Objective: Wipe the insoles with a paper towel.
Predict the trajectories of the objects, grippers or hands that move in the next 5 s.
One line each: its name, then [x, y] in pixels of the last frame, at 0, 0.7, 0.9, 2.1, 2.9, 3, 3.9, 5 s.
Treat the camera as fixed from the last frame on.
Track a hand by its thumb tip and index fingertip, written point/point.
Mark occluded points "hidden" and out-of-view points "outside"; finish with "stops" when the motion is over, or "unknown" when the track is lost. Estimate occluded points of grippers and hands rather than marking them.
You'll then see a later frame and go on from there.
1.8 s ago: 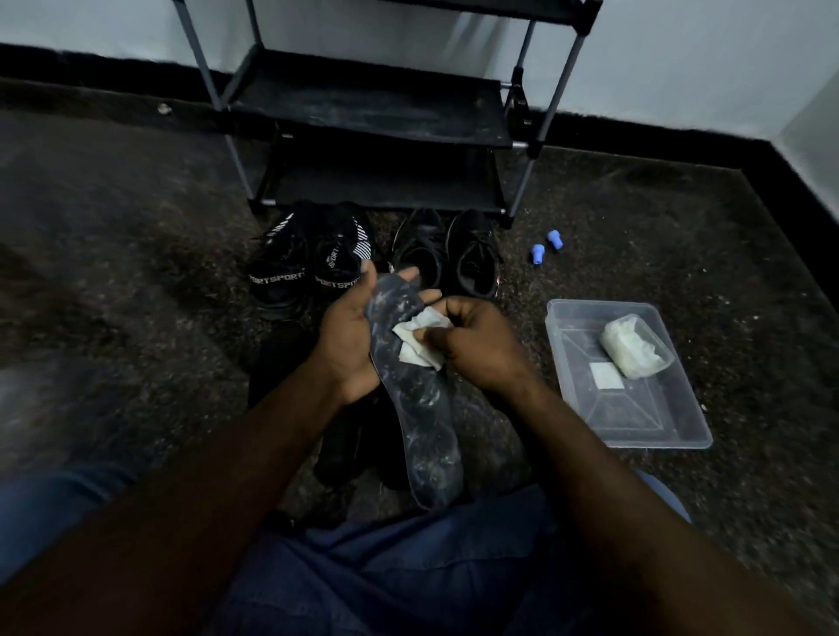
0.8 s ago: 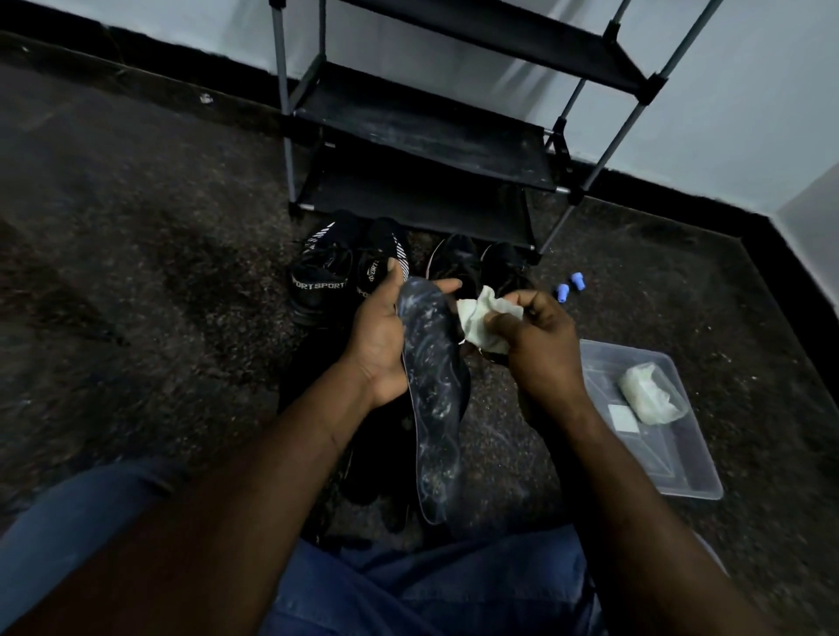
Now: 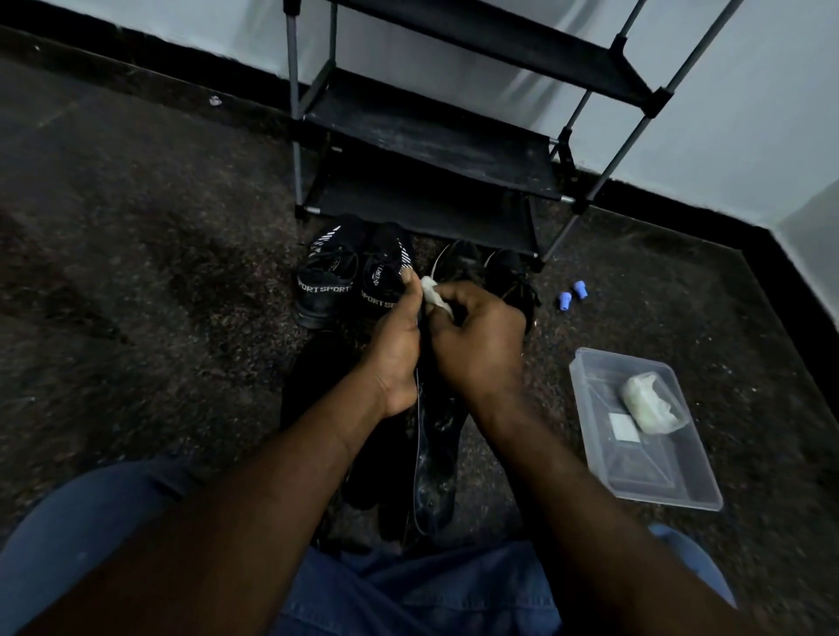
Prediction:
dusty black insole: [437, 417] [436, 418] [444, 419] [466, 420] [452, 411] [450, 409] [427, 394] [419, 424]
white paper towel piece: [434, 294] [452, 287] [444, 290] [459, 298] [525, 325] [505, 338] [510, 329] [420, 324]
left hand: [407, 267]/[457, 291] [439, 282]/[472, 307] [430, 278]/[465, 304] [441, 293]/[474, 315] [421, 288]/[462, 307] [423, 290]/[462, 308] [413, 273]/[460, 287] [389, 272]/[451, 295]
right hand: [434, 299]/[427, 288] [457, 298]/[448, 284] [448, 298]/[439, 288] [460, 284]/[470, 293] [536, 325]/[551, 316] [519, 330]/[521, 325] [514, 318]/[529, 312] [430, 340]/[417, 314]

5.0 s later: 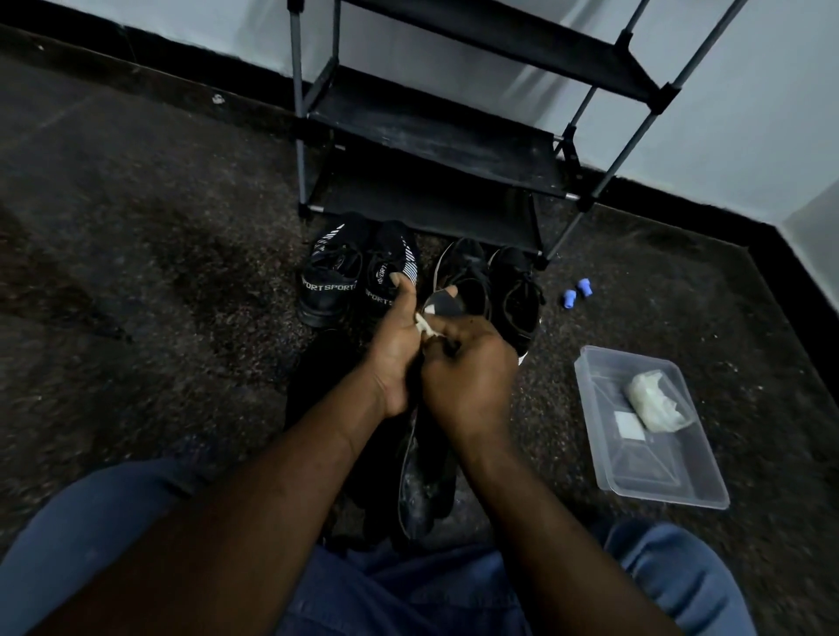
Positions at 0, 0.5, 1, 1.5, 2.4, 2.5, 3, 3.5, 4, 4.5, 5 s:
dusty black insole: [425, 422] [424, 421] [431, 413] [416, 412] [443, 411] [446, 411] [446, 404] [449, 407] [452, 413] [442, 406] [444, 405]
white paper towel piece: [426, 323] [422, 317] [451, 280] [418, 321] [443, 288] [446, 289] [459, 285] [455, 285] [455, 284] [463, 327] [465, 333]
left hand: [395, 270]/[456, 293] [394, 267]/[453, 292] [435, 282]/[468, 306] [410, 271]/[448, 284] [423, 275]/[456, 290] [423, 278]/[459, 293] [420, 278]/[462, 297] [423, 282]/[462, 300] [427, 288]/[461, 305] [427, 293]/[463, 305] [432, 302]/[468, 309]
right hand: [436, 338]/[423, 312] [425, 326]/[415, 306] [453, 278]/[447, 274] [426, 329]/[414, 310] [447, 292]/[442, 282] [449, 290]/[446, 282] [463, 291]/[460, 283] [460, 290]/[456, 285] [458, 280]/[454, 278] [470, 337]/[465, 325] [472, 347]/[469, 333]

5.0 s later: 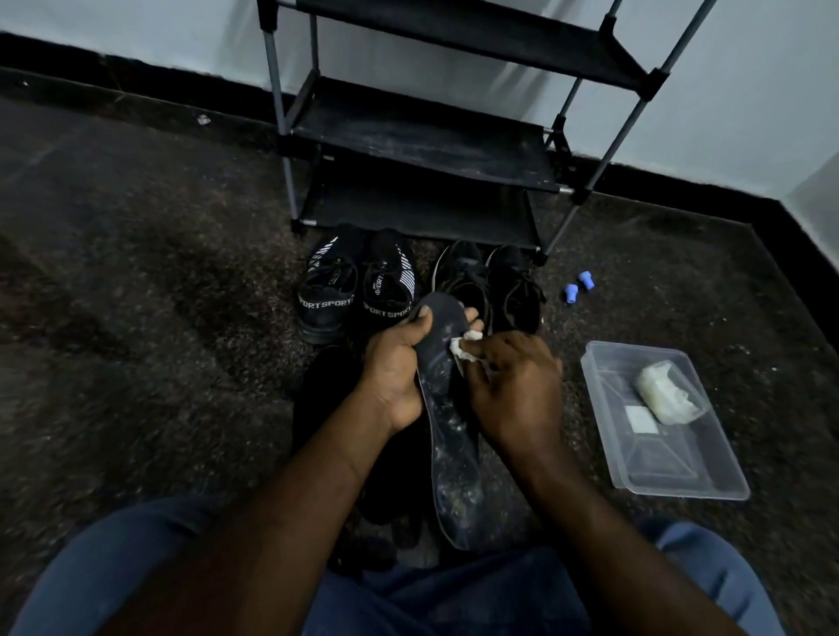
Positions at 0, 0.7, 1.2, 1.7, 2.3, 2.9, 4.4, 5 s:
white paper towel piece: [464, 345] [476, 331] [469, 339] [461, 350] [451, 335] [444, 328] [434, 340] [432, 343]
left hand: [428, 315]/[465, 319] [444, 322]/[468, 322] [440, 318]/[465, 323] [440, 321]/[463, 325] [442, 319]/[464, 324] [434, 310]/[455, 318] [428, 305]/[467, 323] [427, 306]/[452, 315]
right hand: [472, 359]/[468, 345] [478, 344]/[473, 333] [473, 357]/[469, 343] [466, 370]/[462, 352] [454, 343]/[455, 342] [449, 335]/[452, 335] [435, 347]/[433, 344] [434, 357]/[433, 353]

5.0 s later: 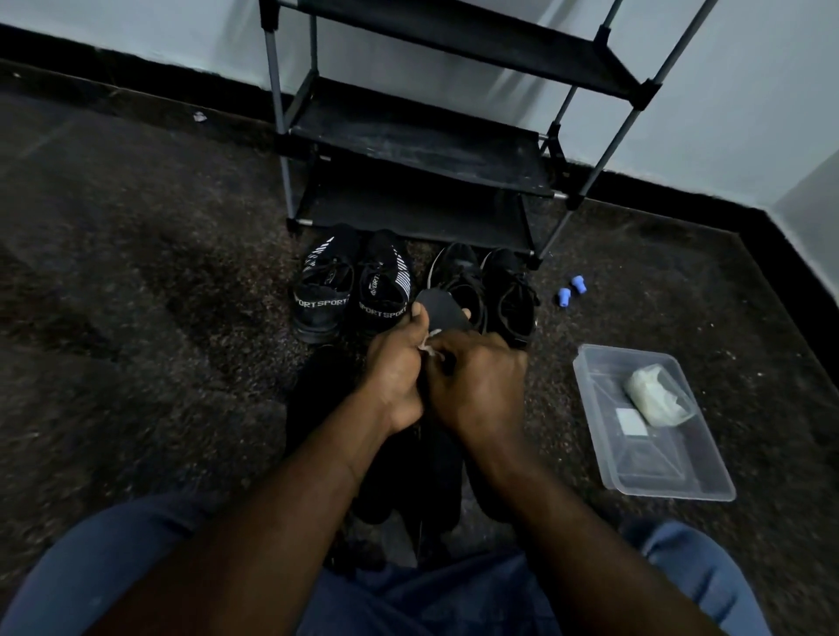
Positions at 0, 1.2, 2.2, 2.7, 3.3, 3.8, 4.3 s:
dusty black insole: [431, 414] [485, 401] [482, 401] [470, 415] [469, 400] [459, 408] [422, 402]
white paper towel piece: [429, 342] [462, 300] [462, 311] [436, 323] [464, 320] [474, 341] [455, 348]
left hand: [424, 306]/[448, 315] [453, 357]/[470, 309] [446, 350]/[470, 306] [448, 349]/[467, 314] [435, 343]/[451, 306] [445, 326]/[455, 318] [421, 287]/[480, 317]
right hand: [431, 356]/[429, 353] [473, 304]/[467, 298] [472, 316]/[465, 307] [445, 332]/[438, 321] [474, 319]/[467, 317] [471, 339]/[472, 339] [454, 344]/[457, 348]

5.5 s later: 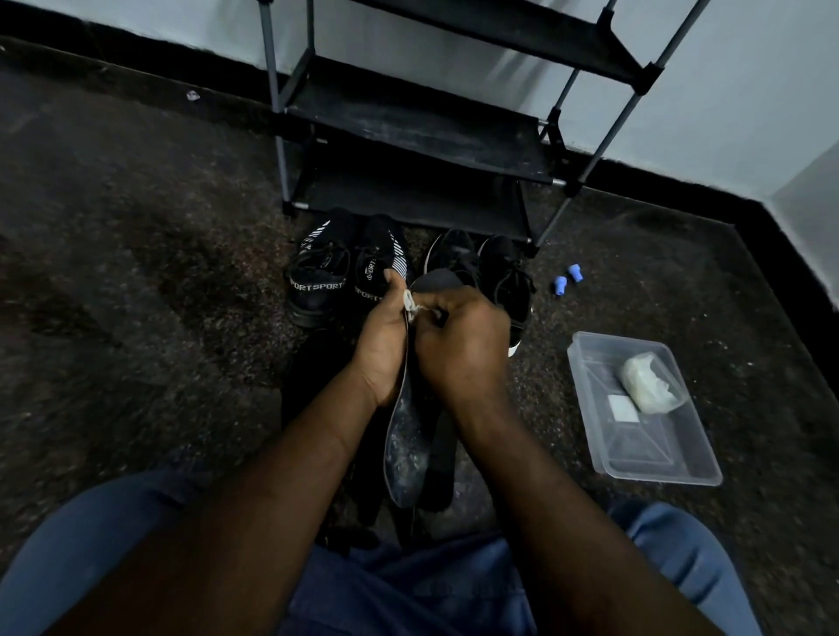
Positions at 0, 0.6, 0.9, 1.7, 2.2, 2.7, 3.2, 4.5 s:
dusty black insole: [412, 393] [409, 392] [401, 391] [405, 383] [424, 376] [433, 359] [436, 363] [443, 364]
white paper towel piece: [410, 306] [403, 305] [399, 331] [412, 322] [461, 341] [501, 329] [460, 307] [462, 323]
left hand: [394, 274]/[460, 305] [392, 271]/[450, 302] [385, 272]/[439, 285] [406, 262]/[466, 301] [411, 277]/[453, 288] [437, 296]/[474, 311] [440, 296]/[476, 313] [431, 293]/[465, 311]
right hand: [422, 310]/[407, 291] [415, 309]/[400, 295] [414, 341]/[398, 322] [416, 324]/[416, 320] [469, 341]/[463, 336] [514, 326]/[514, 324] [477, 315]/[469, 308] [478, 334]/[465, 319]

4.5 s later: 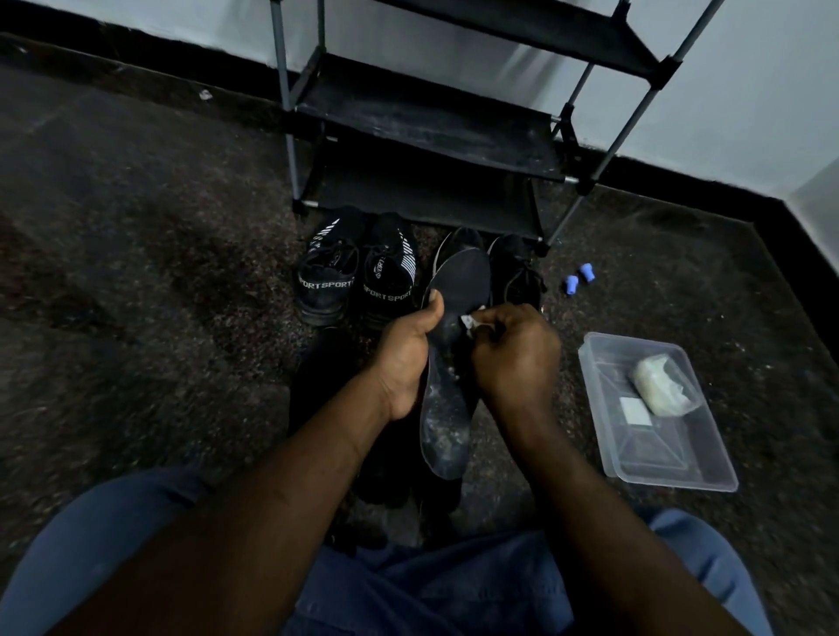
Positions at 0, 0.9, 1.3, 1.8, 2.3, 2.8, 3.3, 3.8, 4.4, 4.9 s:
dusty black insole: [451, 365] [451, 369] [448, 366] [437, 362] [450, 350] [450, 350] [445, 350] [444, 358] [435, 359] [434, 358]
white paper towel piece: [471, 323] [459, 309] [458, 315] [438, 329] [512, 278] [495, 282] [479, 301] [456, 311] [434, 323] [434, 321]
left hand: [440, 292]/[474, 311] [438, 294]/[477, 318] [434, 290]/[475, 314] [425, 284]/[474, 311] stops
right hand: [487, 334]/[475, 319] [474, 315]/[466, 307] [467, 326]/[463, 315] [453, 340]/[445, 324] [520, 285]/[515, 285] [496, 291]/[491, 282] [493, 297]/[498, 291] [469, 309]/[464, 310] [446, 333]/[445, 330] [446, 343]/[439, 327]

